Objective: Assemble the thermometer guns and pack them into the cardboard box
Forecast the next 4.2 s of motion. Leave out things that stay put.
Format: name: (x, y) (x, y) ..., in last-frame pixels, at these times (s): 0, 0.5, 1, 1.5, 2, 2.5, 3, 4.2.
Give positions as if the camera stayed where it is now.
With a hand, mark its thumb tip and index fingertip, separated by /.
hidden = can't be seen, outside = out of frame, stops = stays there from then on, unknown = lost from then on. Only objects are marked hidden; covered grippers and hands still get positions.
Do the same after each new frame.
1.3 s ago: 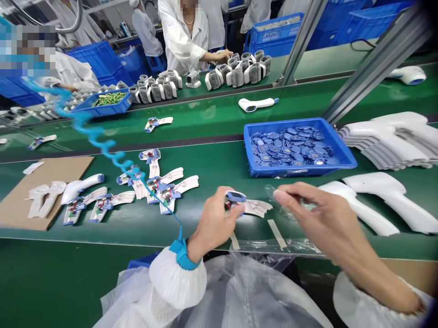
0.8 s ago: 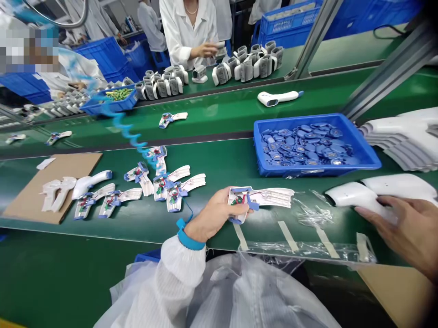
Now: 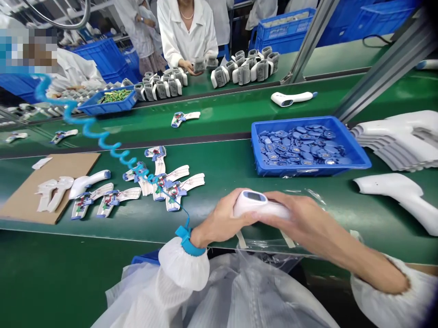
thermometer body with circuit board: (259, 201) (236, 201) (235, 189) (228, 173) (237, 190) (254, 190) (258, 211) (221, 163)
white thermometer cover shell: (260, 210) (236, 204) (234, 196) (230, 176) (237, 190) (254, 191) (258, 213) (221, 163)
small blue end cap: hidden hidden hidden (274, 140) (251, 169) (271, 183) (280, 226) hidden
left hand: (263, 213)/(255, 201) (251, 210)/(247, 202) (238, 204)/(227, 198) (237, 183)/(233, 177) (257, 181)/(247, 185) (256, 193)/(249, 194) (247, 186)/(238, 201) (217, 141)/(206, 156)
right hand: (259, 209)/(258, 197) (233, 170)/(245, 195) (256, 150)/(257, 160) (270, 140)/(270, 139) (255, 172)/(247, 163) (267, 183)/(259, 181) (258, 204)/(259, 211) (254, 136)/(254, 135)

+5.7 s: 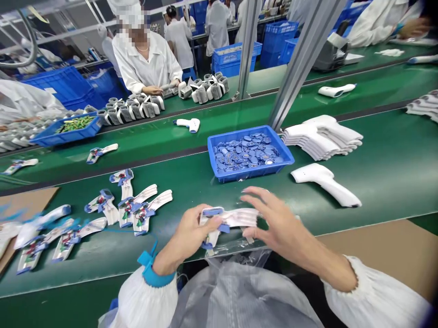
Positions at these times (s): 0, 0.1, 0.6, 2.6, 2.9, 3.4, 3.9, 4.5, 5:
thermometer body with circuit board: (224, 221) (186, 216) (153, 203) (186, 209) (195, 207) (175, 213) (201, 199) (192, 217) (166, 213)
white thermometer cover shell: hidden hidden hidden (236, 207) (212, 213) (198, 215) (214, 208) (208, 224) (191, 217)
thermometer body with circuit board: (101, 152) (101, 152) (101, 152) (101, 152) (101, 152) (101, 152) (161, 147) (160, 156) (160, 156)
left hand: (222, 215)/(218, 217) (188, 211)/(188, 217) (163, 211)/(161, 207) (211, 203)/(214, 202) (212, 214)/(210, 209) (188, 195)/(185, 189) (155, 157)/(151, 154) (191, 216)/(191, 198) (204, 220)/(200, 206)
right hand: (244, 223)/(245, 199) (245, 206)/(257, 184) (245, 194)/(249, 184) (249, 213)/(245, 199) (214, 220)/(216, 205) (194, 215)/(207, 228) (217, 202)/(214, 210) (211, 209)/(211, 215) (185, 189)/(198, 206)

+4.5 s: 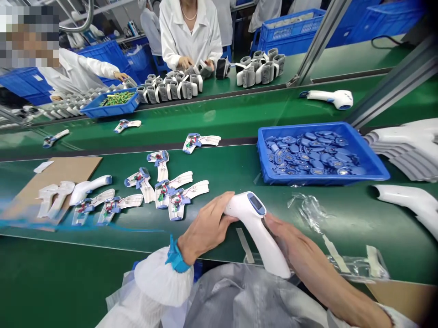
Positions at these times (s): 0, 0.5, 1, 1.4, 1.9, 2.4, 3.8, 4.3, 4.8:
thermometer body with circuit board: (259, 226) (234, 221) (228, 241) (232, 232) (236, 223) (231, 201) (253, 199) (256, 222) (248, 229)
white thermometer cover shell: (256, 230) (233, 229) (228, 247) (232, 238) (236, 228) (232, 204) (254, 203) (256, 225) (248, 232)
small blue end cap: hidden hidden hidden hidden hidden hidden (268, 187) (279, 227) (271, 239)
left hand: (235, 216)/(237, 196) (256, 226)/(248, 207) (254, 228)/(245, 217) (250, 220)/(247, 208) (254, 218)/(244, 205) (235, 204)/(234, 200) (258, 201)/(255, 185) (242, 194)/(237, 207) (230, 187)/(231, 207)
right hand: (265, 215)/(256, 218) (243, 187)/(252, 209) (238, 182)/(248, 209) (243, 180)/(251, 210) (248, 176)/(252, 199) unknown

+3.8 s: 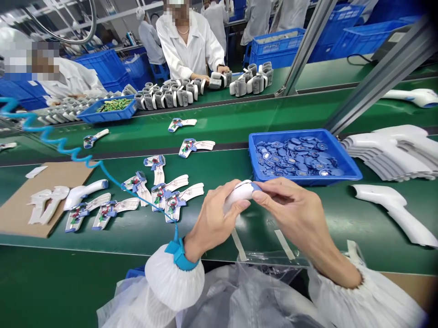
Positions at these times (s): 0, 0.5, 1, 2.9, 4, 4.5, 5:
thermometer body with circuit board: (237, 193) (241, 213) (235, 221) (236, 120) stops
white thermometer cover shell: (238, 197) (241, 216) (235, 223) (236, 120) stops
small blue end cap: (256, 187) (267, 224) (261, 236) hidden hidden hidden hidden
thermometer body with circuit board: (181, 124) (181, 124) (181, 124) (214, 114) (264, 211) (254, 208) (240, 208)
white thermometer cover shell: (395, 207) (395, 207) (395, 207) hidden hidden (290, 215) (244, 213)
left hand: (247, 200)/(245, 186) (234, 194)/(230, 207) (223, 188)/(224, 207) (194, 140)/(187, 138) (251, 201)/(249, 207) (257, 203)/(254, 203) (261, 225)/(250, 210)
right hand: (251, 191)/(249, 186) (248, 221)/(242, 210) (242, 217)/(241, 232) (222, 121)/(229, 119) unknown

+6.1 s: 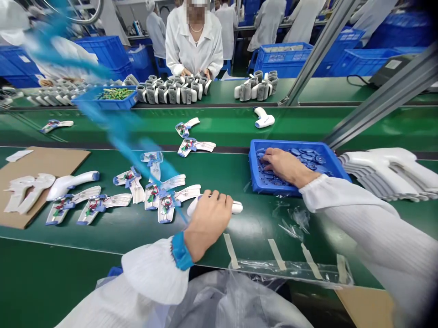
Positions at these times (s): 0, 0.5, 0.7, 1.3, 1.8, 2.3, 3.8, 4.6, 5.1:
thermometer body with circuit board: (219, 206) (238, 206) (237, 207) (243, 226) (233, 229) (193, 139) (261, 122) stops
white thermometer cover shell: (219, 209) (237, 207) (237, 209) (243, 228) (233, 231) (193, 139) (261, 122) stops
small blue end cap: hidden (248, 174) (250, 183) (260, 242) (248, 246) hidden hidden hidden hidden
thermometer body with circuit board: (186, 127) (186, 127) (186, 127) (186, 127) (186, 127) (186, 127) (258, 199) (259, 213) (264, 213)
left hand: (224, 210)/(226, 203) (247, 187)/(243, 185) (250, 197)/(247, 187) (235, 192)/(226, 211) (223, 188)/(216, 209) (182, 133)/(180, 148) (254, 210)/(242, 188) (260, 213)/(247, 213) (264, 210)/(252, 210)
right hand: (265, 164)/(262, 165) (257, 174)/(252, 171) (250, 188)/(244, 181) (244, 226)/(241, 222) (230, 227)/(229, 236) (246, 126)/(244, 129) (265, 195)/(265, 189) (305, 227)/(311, 232) (380, 167)/(394, 168)

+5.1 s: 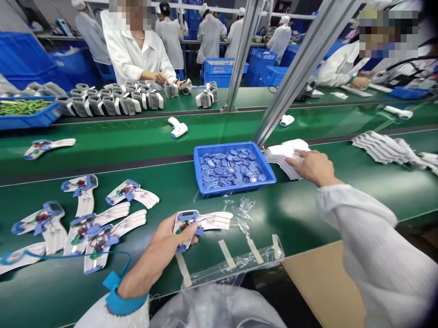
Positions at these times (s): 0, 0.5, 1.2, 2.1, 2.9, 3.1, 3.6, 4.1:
thermometer body with circuit board: (198, 223) (184, 231) (193, 240) (170, 247) (175, 228) (159, 224) (162, 221) (170, 228)
white thermometer cover shell: (293, 150) (228, 212) (198, 244) (184, 242) (182, 228) (170, 221) (173, 218) (179, 224)
small blue end cap: hidden hidden hidden hidden hidden (199, 177) (185, 200) (199, 212)
left hand: (200, 220)/(196, 220) (194, 217)/(198, 222) (204, 254)/(189, 239) (197, 248)/(190, 237) (182, 234)/(180, 230) (174, 208)/(178, 216) (180, 218)/(184, 208) (189, 223)/(193, 217)
right hand: (286, 156)/(295, 155) (230, 225)/(228, 212) (199, 250)/(199, 240) (183, 204)/(189, 227) (200, 159)/(205, 168) (199, 177)/(199, 175) (187, 206)/(183, 200) (183, 212)/(179, 209)

